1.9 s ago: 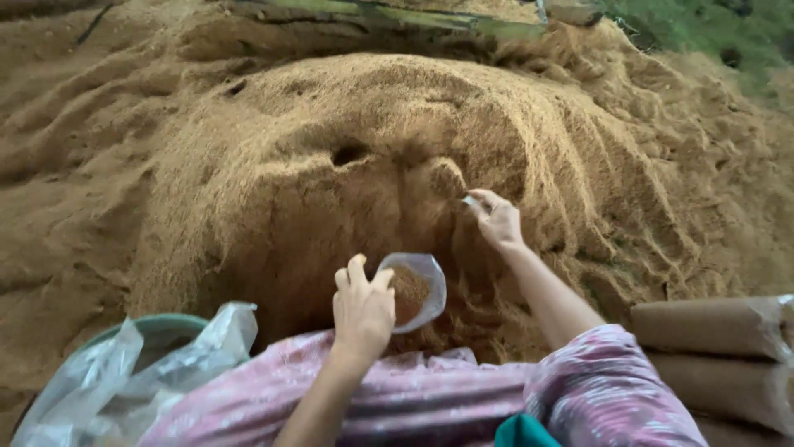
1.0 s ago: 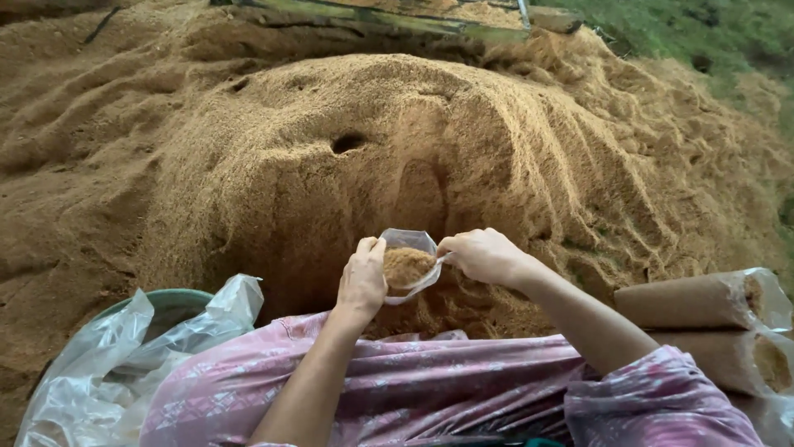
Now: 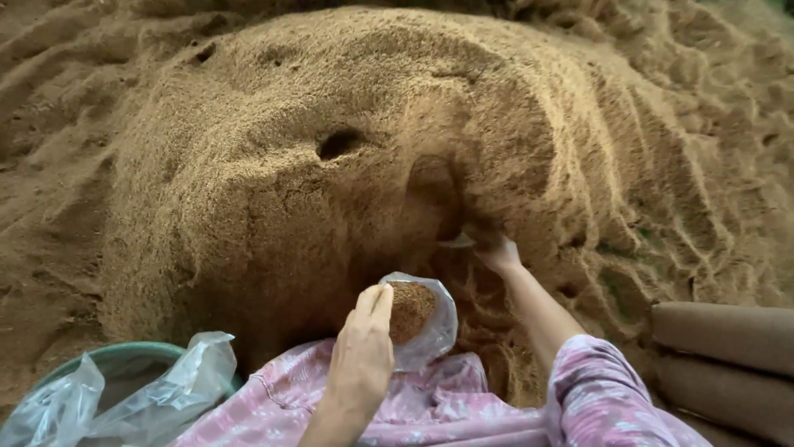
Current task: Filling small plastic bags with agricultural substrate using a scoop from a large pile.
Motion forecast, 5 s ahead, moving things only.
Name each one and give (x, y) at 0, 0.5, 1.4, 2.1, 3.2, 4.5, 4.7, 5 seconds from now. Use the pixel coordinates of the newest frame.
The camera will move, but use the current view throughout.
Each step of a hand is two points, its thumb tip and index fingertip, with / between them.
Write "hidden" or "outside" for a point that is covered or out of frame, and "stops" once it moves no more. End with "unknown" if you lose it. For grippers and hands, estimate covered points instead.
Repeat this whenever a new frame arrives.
white plastic scoop: (455, 240) (448, 191) (461, 237) (440, 276) (445, 203) (436, 287) (411, 276) (405, 269)
small clear plastic bag of substrate: (418, 318) (417, 315) (418, 294) (420, 311) (419, 302) (419, 296) (413, 292) (409, 296)
left hand: (376, 333)/(386, 287) (378, 335)/(389, 287) (378, 315)/(383, 265) (377, 330)/(381, 277) (386, 338)/(398, 289) (380, 307)/(385, 261) stops
right hand: (478, 249)/(472, 231) (467, 201)/(464, 188) (506, 255)/(502, 231) (504, 263)/(475, 262) (470, 203)/(469, 198) (480, 295)/(466, 274) (451, 284)/(444, 289) (449, 276)/(444, 277)

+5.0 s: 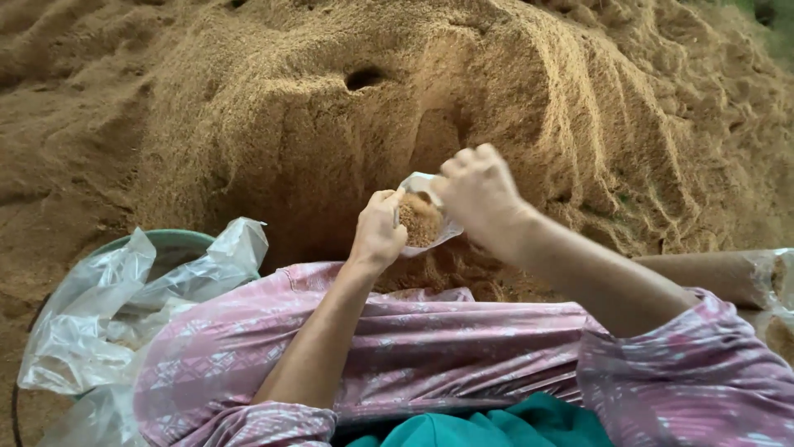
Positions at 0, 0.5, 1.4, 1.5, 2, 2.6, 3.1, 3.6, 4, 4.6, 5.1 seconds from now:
white plastic scoop: (422, 186) (405, 210) (410, 214) (410, 214) (413, 216) hidden hidden (416, 207) (408, 209) (424, 220) (429, 240)
small clear plastic bag of substrate: (422, 220) (415, 233) (407, 235) (407, 232) (414, 231) (405, 228) (408, 225) (417, 233) (413, 233) (423, 226) (425, 225)
left hand: (394, 231)/(403, 190) (385, 212)/(381, 215) (394, 204)/(394, 218) (393, 206)/(392, 220) (404, 246)/(381, 252) (400, 242)/(391, 256) (401, 246)/(395, 251) (400, 221)/(387, 182) (391, 205)/(390, 215) (395, 215)/(395, 201) (394, 219)/(400, 210)
right hand: (458, 192)/(454, 194) (436, 214)/(434, 210) (407, 216)/(404, 220) (409, 213)/(405, 218) (445, 206)/(443, 211) (408, 225)/(412, 230) (413, 226)/(415, 236) (453, 213)/(452, 219) (430, 214)/(432, 219) (461, 223)/(460, 221) (468, 234)/(467, 231)

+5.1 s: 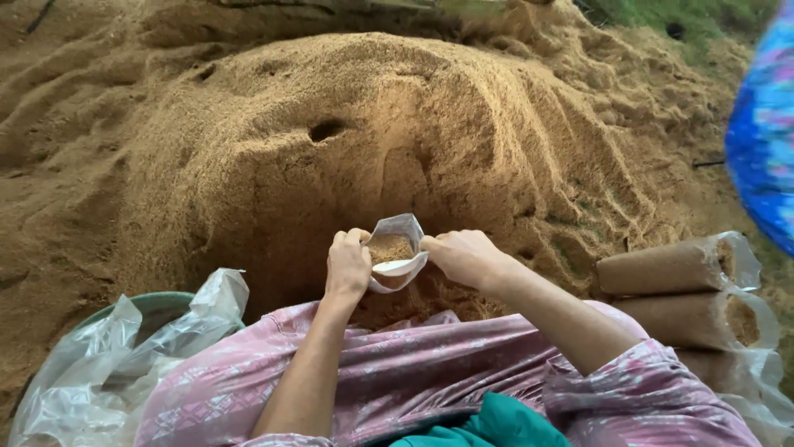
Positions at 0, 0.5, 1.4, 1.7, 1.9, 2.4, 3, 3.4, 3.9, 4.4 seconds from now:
white plastic scoop: (398, 266) (397, 268) (391, 270) (392, 264) (400, 244) (398, 244) (397, 244) (396, 244) (450, 187) (443, 238)
left hand: (363, 250)/(368, 240) (362, 252)/(368, 243) (362, 252)/(366, 241) (365, 253)/(366, 240) (372, 262)/(357, 239) (363, 267)/(367, 247) (375, 276)/(361, 241) (372, 271)/(364, 216) (370, 275)/(370, 221) (362, 279)/(370, 220)
right hand: (434, 255)/(433, 252) (435, 258)/(431, 252) (421, 263)/(424, 260) (416, 263)/(419, 257) (433, 252)/(428, 246) (405, 254)/(404, 259) (402, 243)/(402, 251) (415, 238)/(411, 243) (481, 195)/(476, 188) (464, 244)/(464, 248)

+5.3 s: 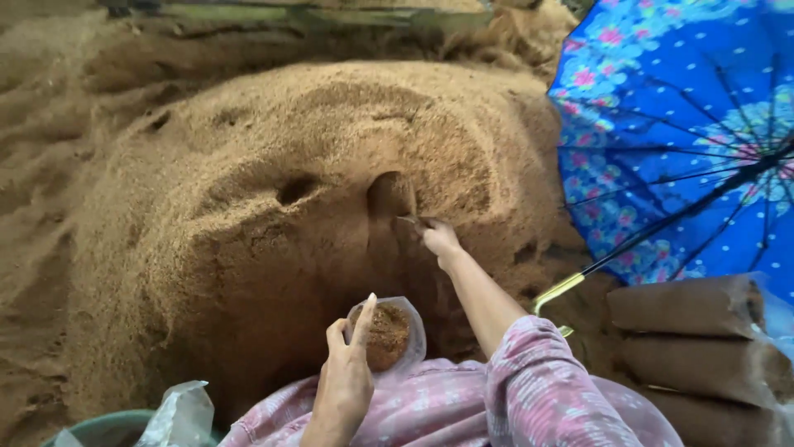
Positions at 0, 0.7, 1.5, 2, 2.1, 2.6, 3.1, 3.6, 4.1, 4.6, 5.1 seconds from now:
white plastic scoop: (409, 221) (403, 236) (388, 315) (459, 269) (450, 280) (406, 245) (407, 200) (402, 213) (393, 311) (380, 278) (415, 273)
small clear plastic bag of substrate: (387, 338) (374, 327) (382, 324) (383, 331) (382, 335) (384, 333) (383, 336) (375, 325) (379, 320) (380, 318) (383, 327)
left hand: (353, 369)/(374, 301) (339, 347)/(345, 304) (355, 345)/(352, 296) (359, 354)/(354, 304) (358, 356)/(354, 306) (356, 360)/(354, 309) (353, 359)/(353, 310) (364, 344)/(351, 302) (348, 336)/(343, 292) (354, 339)/(346, 292) (353, 351)/(347, 303)
right hand: (420, 227)/(414, 225) (447, 257)/(436, 252) (427, 316)/(431, 322) (479, 267)/(485, 263) (470, 282)/(476, 279) (419, 246)/(422, 254) (419, 207)/(421, 205) (442, 224)/(438, 221) (439, 307)/(436, 298) (444, 271)/(439, 274) (435, 277)/(438, 282)

